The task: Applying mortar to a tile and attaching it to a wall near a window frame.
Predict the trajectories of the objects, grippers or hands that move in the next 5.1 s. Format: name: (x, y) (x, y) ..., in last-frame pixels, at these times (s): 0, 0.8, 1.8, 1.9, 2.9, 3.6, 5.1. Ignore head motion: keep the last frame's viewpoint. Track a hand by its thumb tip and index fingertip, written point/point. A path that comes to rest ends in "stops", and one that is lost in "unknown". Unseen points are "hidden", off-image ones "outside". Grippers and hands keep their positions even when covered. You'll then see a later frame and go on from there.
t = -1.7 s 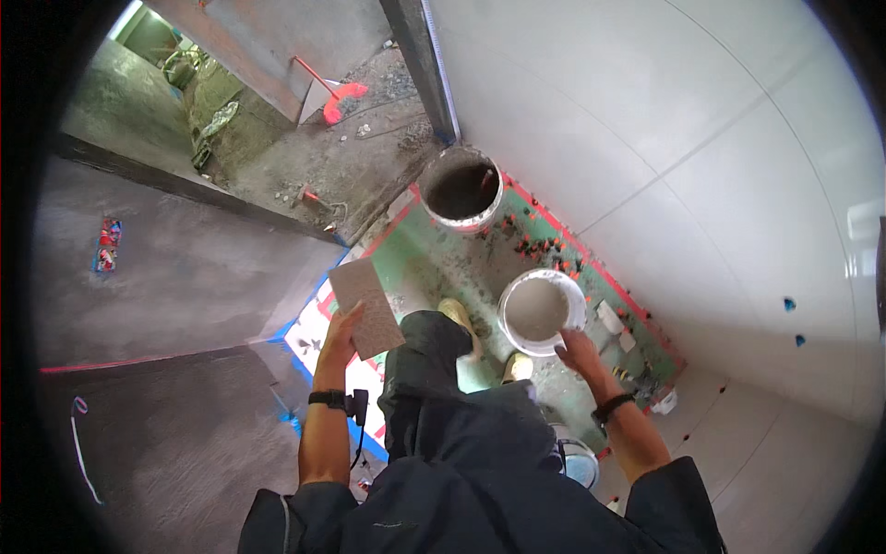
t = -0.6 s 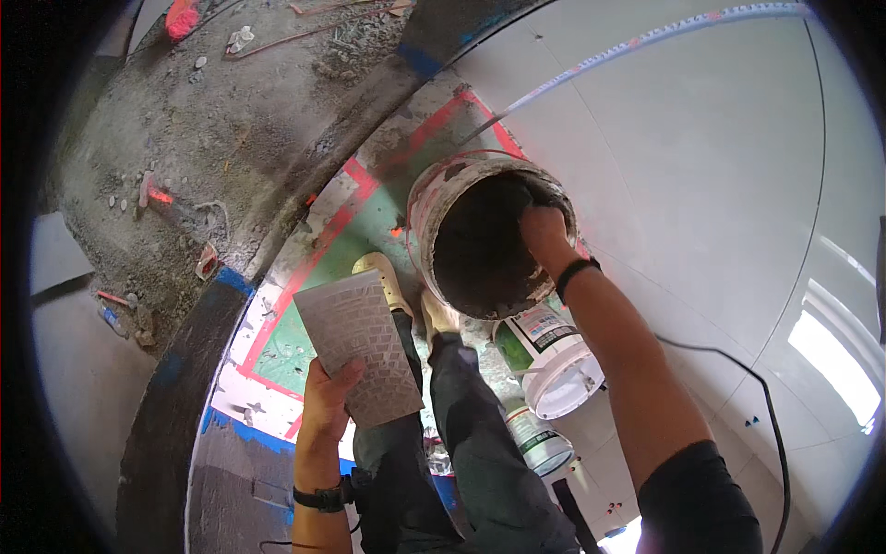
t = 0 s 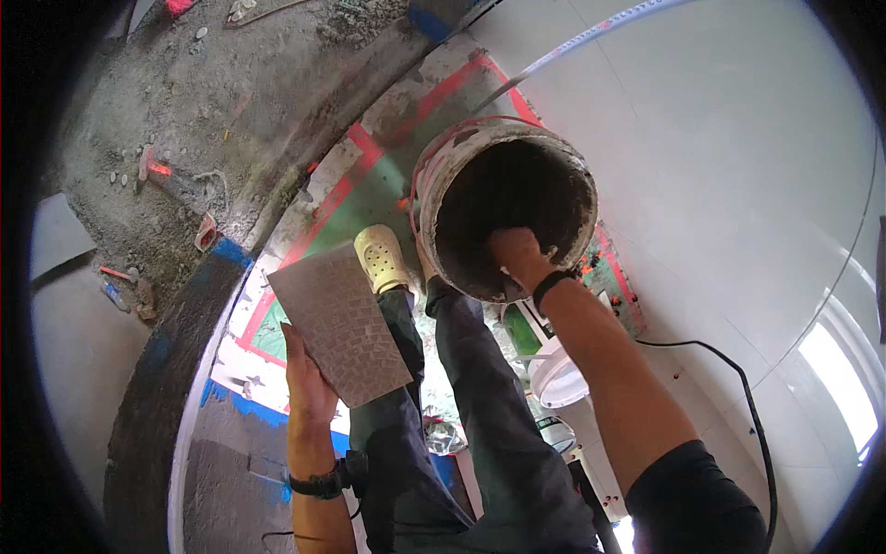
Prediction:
rectangular ceramic tile: (341, 324) (327, 294) (594, 312) (569, 307) (334, 326) (680, 506) (536, 482)
metal trowel: (498, 238) (532, 267) (578, 339) (570, 321) (509, 238) (587, 362) (665, 330)
left hand: (283, 324)/(317, 305) (267, 280)/(310, 258) (415, 291)/(555, 185) (203, 300)/(528, 160) (248, 316)/(301, 281) (728, 517)/(742, 419) (511, 474)/(535, 438)
right hand: (502, 251)/(504, 250) (592, 335)/(591, 306) (582, 383)/(595, 369) (583, 376)/(596, 358) (568, 287)/(565, 264) (562, 428)/(578, 426) (697, 425)/(701, 405)

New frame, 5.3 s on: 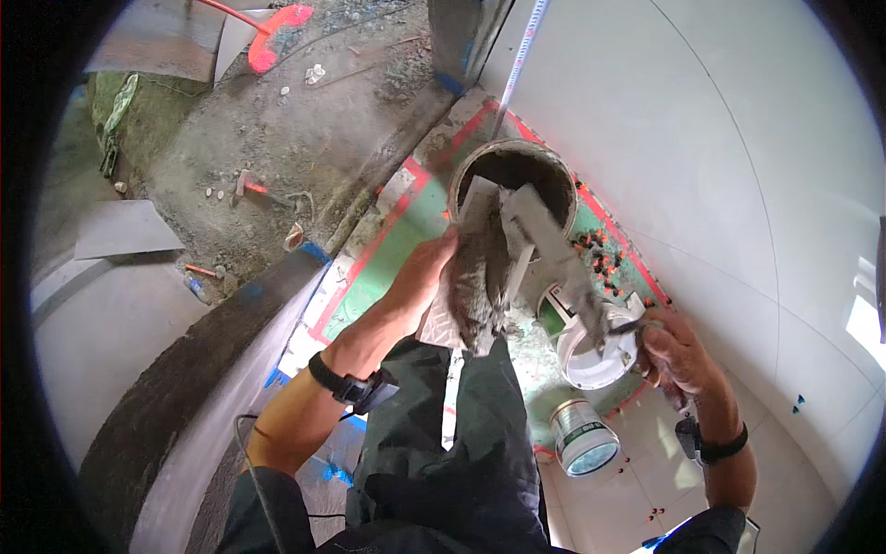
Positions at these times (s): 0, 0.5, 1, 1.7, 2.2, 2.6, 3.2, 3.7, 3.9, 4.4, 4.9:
rectangular ceramic tile: (475, 270) (494, 189) (482, 181) (463, 183) (503, 259) (477, 274) (439, 275) (465, 294) (457, 302) (452, 326) (456, 285)
metal trowel: (563, 269) (534, 296) (577, 301) (589, 277) (561, 277) (590, 243) (550, 309) (532, 320) (544, 303) (557, 297) (552, 256)
left hand: (453, 225)/(485, 244) (451, 159)/(488, 160) (425, 153)/(469, 142) (408, 163)/(451, 152) (463, 215)/(498, 220) (443, 234)/(467, 237) (406, 240)/(431, 242) (451, 256)/(471, 273) (449, 264)/(465, 283) (456, 291)/(460, 311) (431, 249)/(448, 251)
right hand: (644, 329)/(638, 343) (571, 382)/(587, 373) (589, 393)/(608, 381) (586, 359)/(606, 352) (583, 353)/(601, 343) (608, 320)/(623, 314) (564, 339)/(575, 338) (608, 371)/(605, 355) (622, 358)/(621, 343) (630, 322)/(634, 310) (562, 295)/(570, 296)

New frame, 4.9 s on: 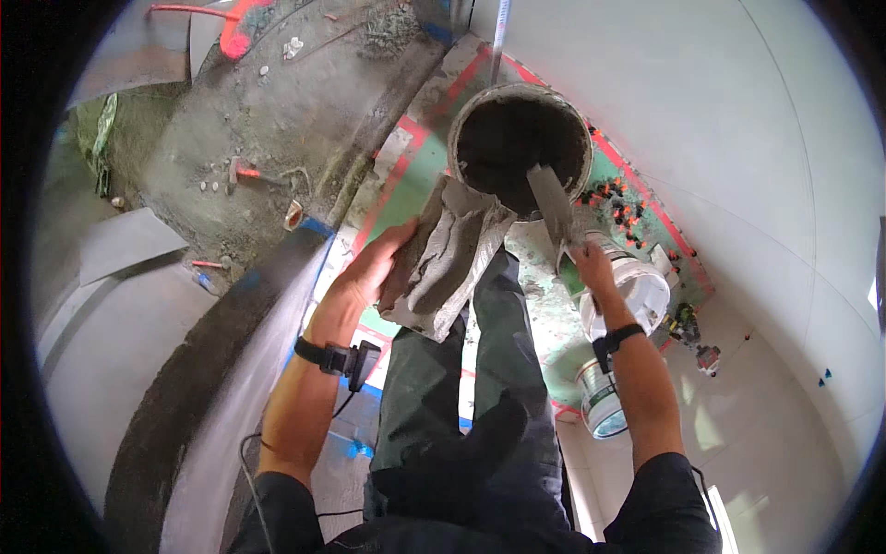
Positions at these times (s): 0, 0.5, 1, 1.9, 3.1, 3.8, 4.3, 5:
rectangular ceramic tile: (443, 258) (447, 254) (437, 237) (448, 253) (433, 207) (413, 167) (434, 272) (455, 262)
metal trowel: (555, 211) (546, 217) (542, 194) (576, 200) (573, 174) (586, 258) (612, 264) (539, 199)
left hand: (408, 219)/(430, 219) (430, 222)/(443, 230) (402, 203)/(428, 206) (411, 210)/(441, 215) (391, 167)/(423, 171) (361, 138)/(393, 140) (398, 228)/(422, 240) (423, 220)/(446, 232)
right hand: (569, 253)/(578, 253) (605, 281)/(606, 297) (564, 248)/(573, 251) (593, 281)/(603, 273) (619, 274)/(637, 263) (633, 347)/(647, 334) (658, 329)/(669, 316) (578, 237)/(579, 226)

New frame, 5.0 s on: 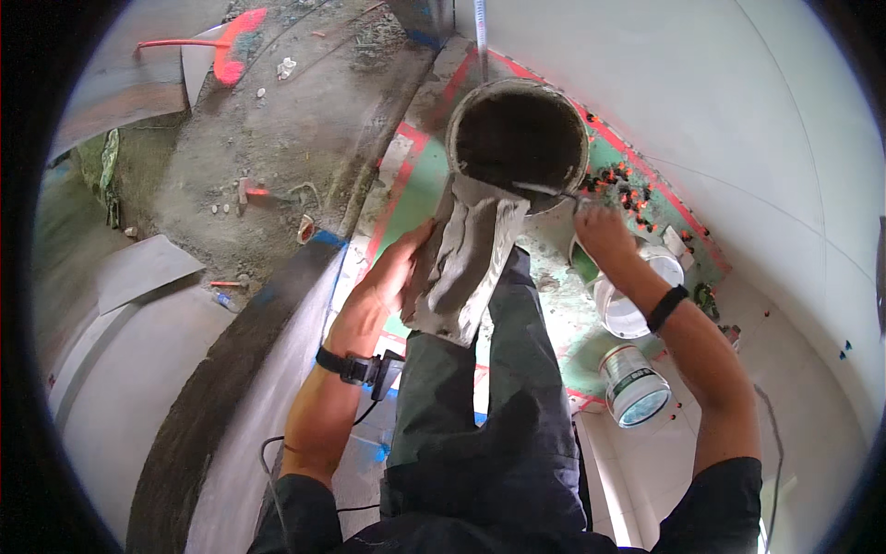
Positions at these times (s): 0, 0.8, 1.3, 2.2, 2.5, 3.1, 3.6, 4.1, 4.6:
rectangular ceramic tile: (464, 259) (550, 258) (690, 518) outside outside hidden hidden hidden hidden
metal trowel: (543, 190) (666, 414) (700, 541) hidden hidden hidden hidden hidden hidden
left hand: (429, 221)/(454, 230) (500, 214)/(525, 202) (714, 524)/(710, 507) outside (739, 499)/(734, 492) unknown
right hand: (588, 224)/(588, 213) (543, 340)/(602, 290) (677, 532)/(695, 494) outside outside unknown

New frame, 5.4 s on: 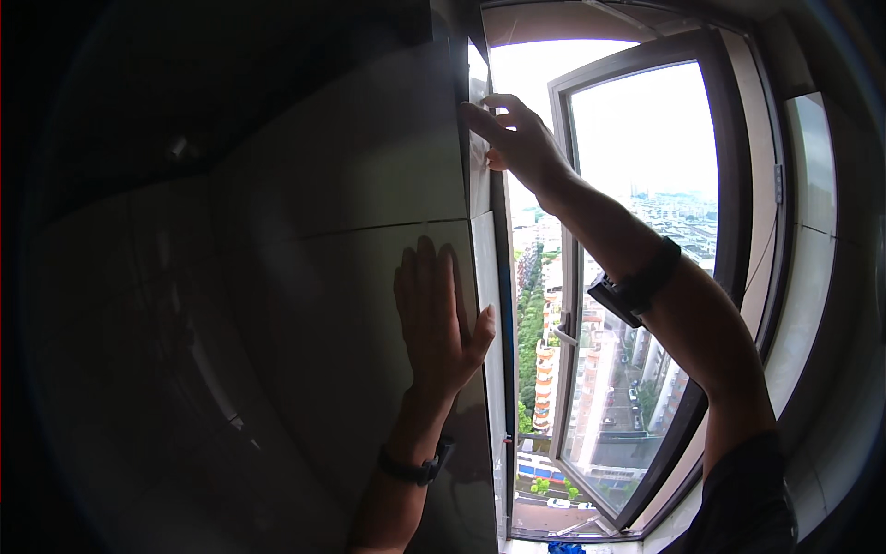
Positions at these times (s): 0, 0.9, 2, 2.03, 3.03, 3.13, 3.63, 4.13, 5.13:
right hand: (461, 110)/(484, 109) (471, 107)/(466, 78) (473, 103)/(469, 73) (472, 102)/(469, 72) (469, 64)/(461, 38) (466, 66)/(458, 40) (463, 71)/(458, 37) (458, 65)/(457, 37) (456, 61)/(461, 34)

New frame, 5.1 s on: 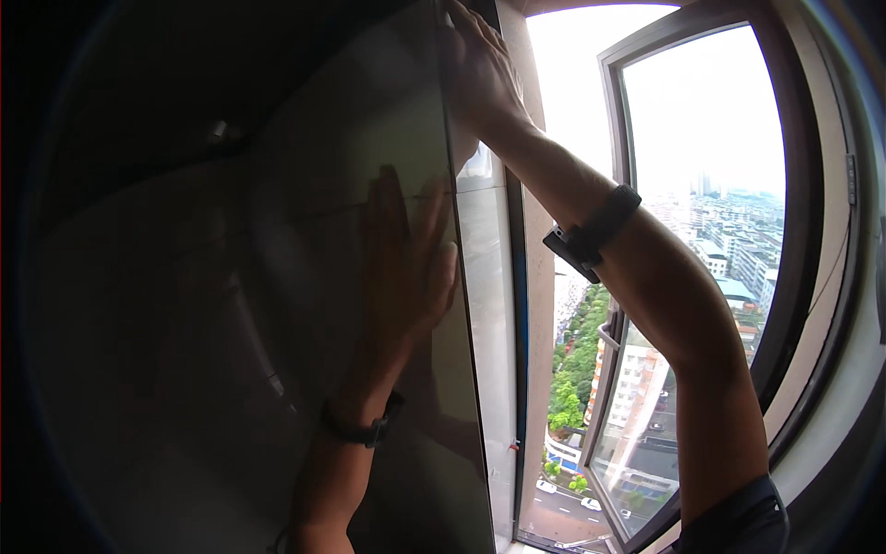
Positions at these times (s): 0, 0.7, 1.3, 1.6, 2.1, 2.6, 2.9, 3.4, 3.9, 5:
rectangular ceramic tile: (468, 94) (454, 105) (452, 111) (453, 109) (453, 113) (453, 109) stops
left hand: (441, 241)/(434, 181) (422, 31)/(405, 5) (400, 27)/(411, 14) (402, 24)/(413, 11) (397, 25)/(412, 9) (409, 23)/(419, 7) (411, 23)/(419, 7) (409, 22)/(419, 8) (396, 48)/(400, 10) (396, 70)/(395, 29)
right hand: (446, 29)/(456, 2) (418, 270)/(448, 193) (435, 258)/(439, 197) (430, 262)/(437, 197) (433, 283)/(429, 222) (458, 229)/(463, 182) (450, 164)/(455, 112) (434, 143)/(437, 91) (433, 96)/(437, 53) (437, 65)/(437, 29)

